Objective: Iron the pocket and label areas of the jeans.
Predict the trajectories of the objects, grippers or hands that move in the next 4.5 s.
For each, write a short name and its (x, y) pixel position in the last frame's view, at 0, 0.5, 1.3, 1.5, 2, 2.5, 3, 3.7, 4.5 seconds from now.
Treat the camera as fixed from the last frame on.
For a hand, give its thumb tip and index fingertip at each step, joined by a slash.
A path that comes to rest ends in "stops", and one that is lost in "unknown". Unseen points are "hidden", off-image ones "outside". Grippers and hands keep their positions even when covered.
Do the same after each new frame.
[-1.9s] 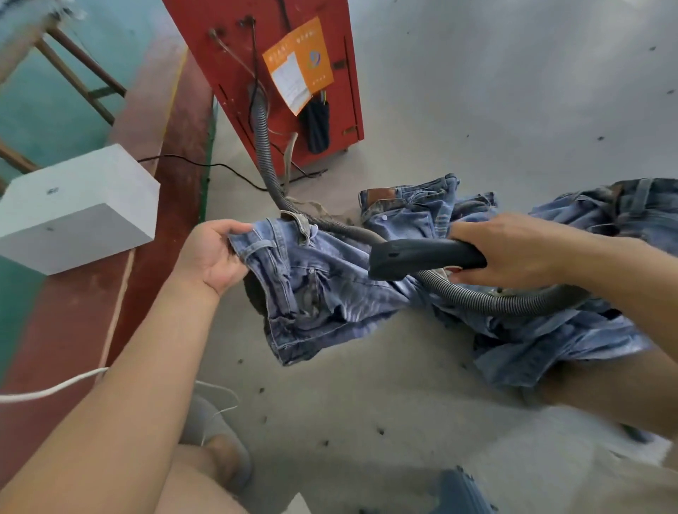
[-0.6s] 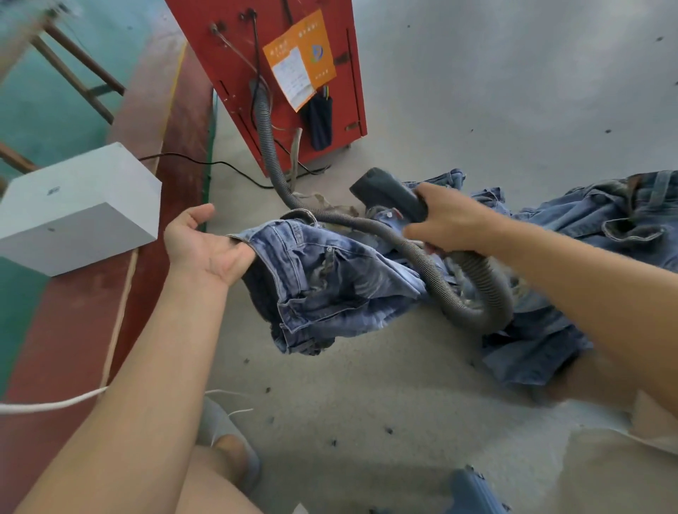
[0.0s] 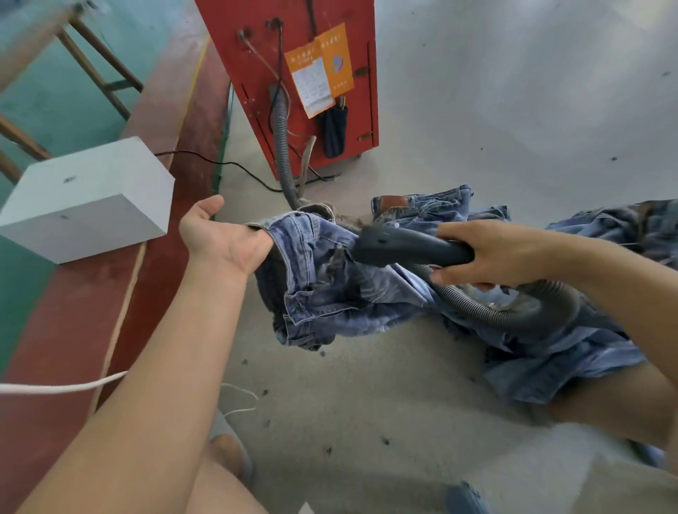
black handheld nozzle with gray hose: (413, 248) (341, 113) (423, 232) (435, 190) (443, 171) (424, 157) (443, 203) (405, 213) (411, 178)
blue denim jeans: (341, 284) (392, 339) (383, 346) (383, 346) (383, 346) hidden hidden hidden hidden
blue denim jeans with leather label: (424, 212) (424, 212) (424, 212) (424, 212) (392, 204) (392, 249) (376, 323) (379, 414) (379, 414)
blue jeans with camouflage pocket flaps: hidden (328, 283) (328, 283) (328, 283) (328, 283) (328, 283) (328, 283) (327, 292) (325, 314)
left hand: (233, 196)/(265, 194) (358, 355)/(355, 370) (336, 271)/(334, 269) (440, 258)/(398, 260) (418, 333)/(415, 346) (388, 364)/(385, 357) (373, 371)/(350, 346) (290, 273)/(287, 279) (266, 263)/(265, 260)
right hand: (429, 275)/(443, 260) (376, 127)/(376, 100) (433, 242)/(440, 225) (445, 205)/(458, 193) (451, 186)/(469, 178) (464, 150)/(444, 133) (463, 202)/(452, 190) (423, 221)/(421, 208) (426, 204)/(438, 190)

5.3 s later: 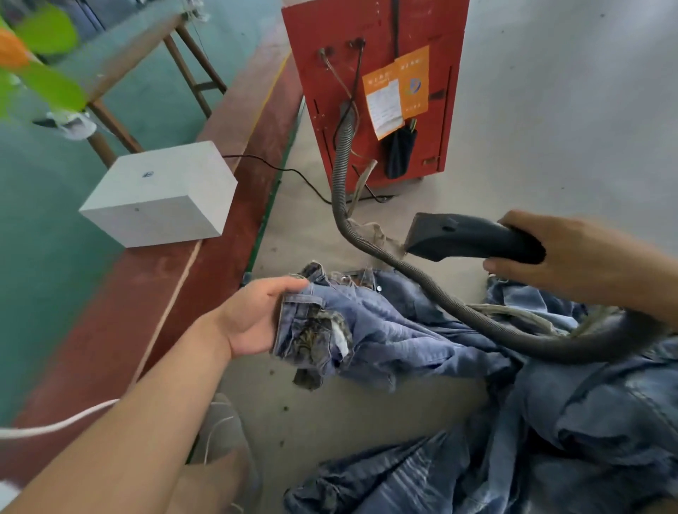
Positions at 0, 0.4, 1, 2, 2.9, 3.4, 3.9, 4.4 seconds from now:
black handheld nozzle with gray hose: (475, 238) (468, 263) (419, 307) (378, 303) (409, 251) (449, 296) (434, 292) (440, 281)
blue jeans with camouflage pocket flaps: (358, 334) (347, 354) (334, 324) (338, 352) (361, 348) (342, 363) (341, 355) (351, 380)
left hand: (314, 281)/(340, 295) (309, 291)/(336, 290) (274, 248)/(305, 260) (302, 255)/(356, 276) (325, 259)/(381, 279) (310, 289)/(310, 308) (298, 316)/(311, 312) (332, 374)/(294, 355)
right hand: (486, 262)/(497, 245) (481, 287)/(496, 265) (426, 327)/(447, 305) (383, 322)/(408, 305) (401, 268)/(427, 278) (459, 316)/(469, 297) (445, 314)/(455, 295) (452, 307)/(462, 288)

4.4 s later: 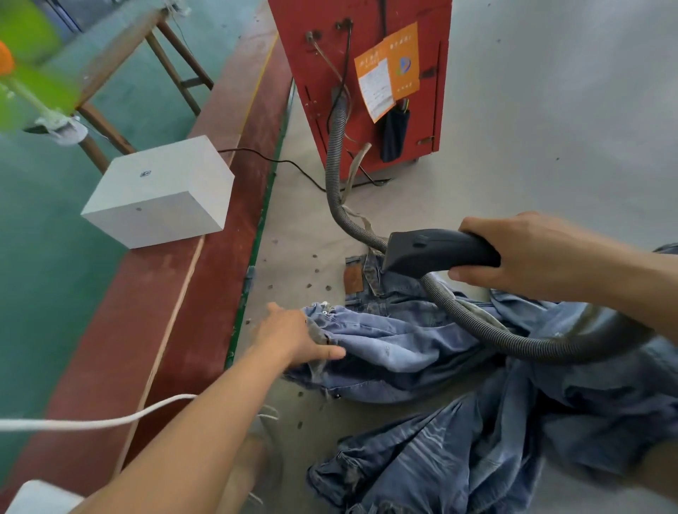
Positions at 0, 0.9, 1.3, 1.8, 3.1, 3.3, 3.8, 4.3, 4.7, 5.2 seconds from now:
black handheld nozzle with gray hose: (445, 249) (423, 280) (421, 235) (422, 251) (417, 256) (448, 208) (445, 218) (428, 264) (418, 260) (435, 206)
blue jeans with camouflage pocket flaps: (366, 352) (375, 319) (381, 310) (390, 309) (390, 317) (394, 307) (389, 309) (381, 329) (385, 329) (387, 308)
left hand: (346, 351)/(307, 337) (309, 253)/(327, 248) (340, 259)/(349, 253) (349, 267)/(359, 259) (355, 252)/(361, 263) (355, 253)/(363, 262) (350, 256)/(361, 261) (320, 247)/(336, 243) (329, 253)/(341, 252) (358, 245)/(356, 240)
right hand: (459, 271)/(466, 255) (430, 303)/(441, 288) (419, 256)/(438, 262) (423, 267)/(443, 274) (417, 273)/(439, 276) (437, 222)/(455, 235) (437, 237)/(460, 249) (431, 283)/(448, 278) (419, 277)/(437, 276) (426, 220)/(447, 242)

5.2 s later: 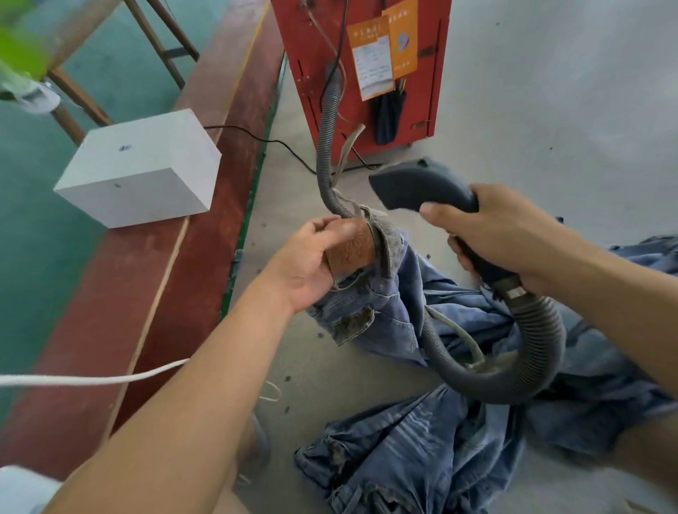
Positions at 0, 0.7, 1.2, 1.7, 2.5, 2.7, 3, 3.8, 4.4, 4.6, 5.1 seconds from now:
black handheld nozzle with gray hose: (434, 189) (438, 190) (478, 167) (487, 165) (465, 207) (431, 274) (419, 229) (430, 208) (411, 273) (401, 261) (419, 238)
blue jeans with camouflage pocket flaps: (379, 295) (377, 287) (397, 258) (404, 262) (364, 304) (363, 320) (375, 300) (387, 297) (361, 308) (364, 305) (368, 298)
left hand: (352, 228)/(350, 224) (366, 236)/(341, 189) (360, 283)/(353, 270) (391, 326)/(372, 265) (323, 233)/(341, 244) (324, 232)/(345, 241) (338, 240)/(361, 242) (347, 238)/(370, 241) (328, 238)/(351, 243) (336, 240)/(354, 242) (333, 232)/(363, 239)
right hand: (425, 203)/(444, 227) (416, 227)/(426, 227) (441, 194)/(452, 189) (450, 194)/(461, 190) (464, 235)/(480, 224) (435, 295)/(459, 300) (418, 244)/(441, 267) (427, 219)/(443, 238) (419, 291)/(437, 285) (408, 278)/(426, 272) (420, 252)/(443, 260)

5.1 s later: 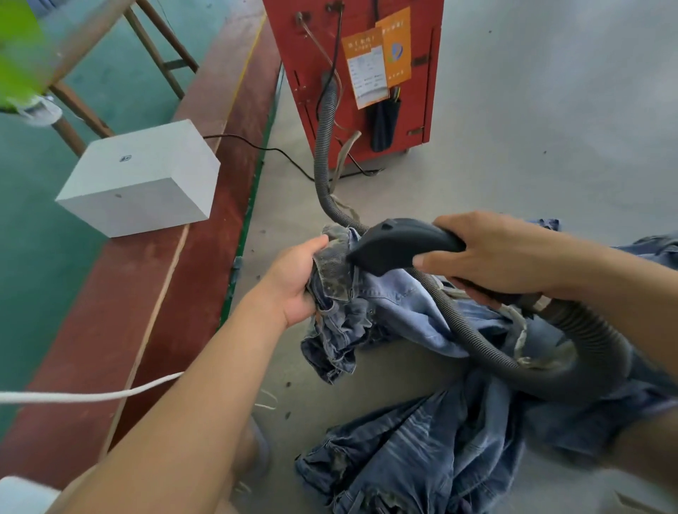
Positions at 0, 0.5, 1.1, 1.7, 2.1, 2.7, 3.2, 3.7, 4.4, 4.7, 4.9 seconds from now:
black handheld nozzle with gray hose: (413, 243) (424, 226) (450, 207) (396, 273) (411, 251) (402, 296) (390, 289) (400, 304) (430, 225) (445, 250) (445, 294)
blue jeans with camouflage pocket flaps: (366, 302) (368, 303) (350, 292) (346, 322) (347, 318) (345, 319) (345, 317) (343, 313) (349, 295) stops
left hand: (329, 238)/(360, 245) (325, 247)/(347, 248) (319, 238)/(318, 241) (370, 321)/(338, 261) (326, 287)/(340, 267) (324, 282)/(329, 259) (323, 279)/(325, 256) (322, 277)/(323, 248) (285, 257)/(287, 225) (281, 244)/(285, 222) (279, 238)/(285, 218)
right hand: (414, 256)/(437, 263) (422, 239)/(438, 247) (455, 234)/(481, 225) (390, 318)/(415, 289) (409, 276)/(434, 265) (423, 307)/(435, 299) (409, 304)/(427, 298) (421, 313)/(431, 302) (433, 253)/(457, 247) (453, 276)/(459, 258) (455, 310)/(472, 295)

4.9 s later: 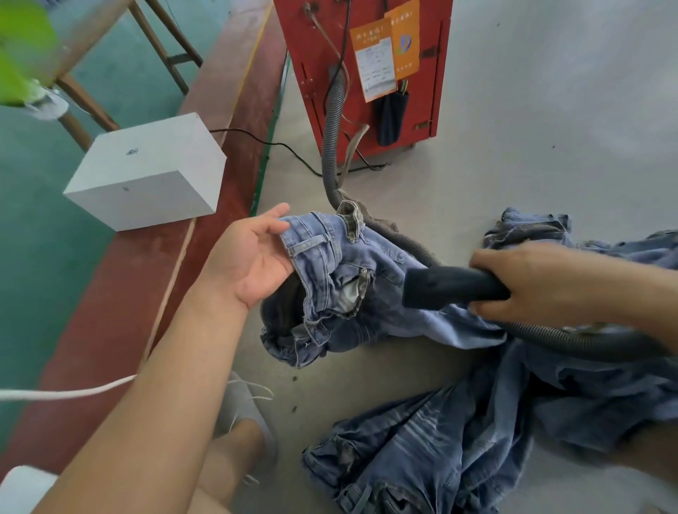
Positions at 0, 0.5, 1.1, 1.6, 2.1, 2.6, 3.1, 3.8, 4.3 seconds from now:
black handheld nozzle with gray hose: (458, 286) (436, 225) (406, 264) (405, 256) (415, 243) (429, 242) (419, 255) (440, 236) (447, 243)
blue jeans with camouflage pocket flaps: (360, 284) (367, 282) (368, 304) (376, 301) (379, 295) (366, 302) (351, 320) (372, 291) (384, 303)
left hand: (290, 230)/(296, 210) (296, 203)/(323, 203) (289, 200)/(326, 219) (290, 195)/(331, 210) (304, 213)/(328, 235) (330, 254)/(340, 263) (295, 283)/(324, 302) (348, 251)/(374, 262) (374, 295)/(382, 272)
right hand: (468, 302)/(486, 288) (438, 257)/(448, 242) (412, 288)/(426, 276) (411, 278)/(434, 275) (412, 263)/(445, 283) (418, 261)/(440, 281) (415, 278)/(452, 294) (432, 247)/(443, 256) (444, 258)/(469, 272)

